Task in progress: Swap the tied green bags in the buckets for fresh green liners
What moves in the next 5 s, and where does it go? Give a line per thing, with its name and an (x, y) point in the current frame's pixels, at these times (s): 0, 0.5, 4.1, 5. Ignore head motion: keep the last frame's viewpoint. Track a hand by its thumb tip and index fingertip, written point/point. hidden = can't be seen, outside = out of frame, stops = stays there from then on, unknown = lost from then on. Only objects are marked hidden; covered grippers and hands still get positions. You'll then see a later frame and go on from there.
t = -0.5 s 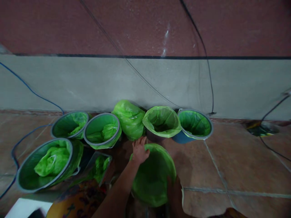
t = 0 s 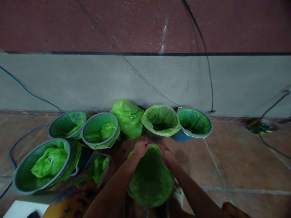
light gray bucket: (151, 180) (147, 179) (174, 179) (213, 140)
green mesh liner: (151, 176) (147, 175) (176, 169) (219, 135)
left hand: (149, 144)/(148, 145) (145, 150)/(144, 139) (152, 167)/(154, 173) (207, 148)/(209, 152)
right hand: (160, 148)/(158, 145) (162, 160)/(163, 154) (198, 175)/(199, 180) unknown

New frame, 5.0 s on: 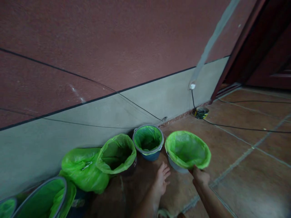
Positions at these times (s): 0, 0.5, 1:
light gray bucket: (166, 151) (174, 133) (174, 135)
green mesh liner: (166, 145) (175, 127) (175, 129)
left hand: (162, 163)/(168, 165) (144, 185)/(146, 186) (122, 182)/(123, 184)

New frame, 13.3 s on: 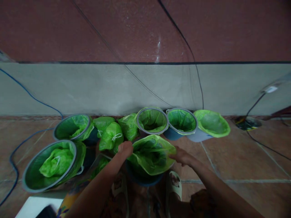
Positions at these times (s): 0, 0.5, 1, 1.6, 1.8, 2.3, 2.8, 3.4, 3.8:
green mesh drawstring liner: (151, 155) (150, 154) (148, 157) (146, 164) (145, 164) (144, 164) (143, 164) (143, 166) (144, 161)
right hand: (169, 154)/(168, 152) (171, 156)/(164, 147) (169, 144)/(167, 135) (157, 138)/(154, 133) (158, 136)/(155, 132) (157, 143)/(152, 139) (156, 146)/(154, 139) (151, 145)/(148, 142) (161, 146)/(164, 150)

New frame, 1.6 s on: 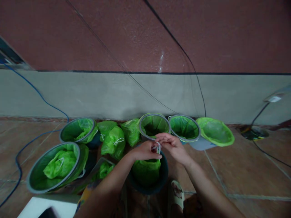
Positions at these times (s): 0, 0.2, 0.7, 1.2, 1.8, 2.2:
left hand: (162, 157)/(160, 154) (160, 147)/(160, 155) (160, 146)/(157, 156) (157, 146)/(157, 148) (153, 147)/(157, 149) (138, 145)/(137, 146)
right hand: (159, 143)/(156, 138) (160, 142)/(157, 138) (159, 149)/(154, 145) (158, 152)/(156, 145) (153, 150)/(150, 148) (163, 152)/(165, 156)

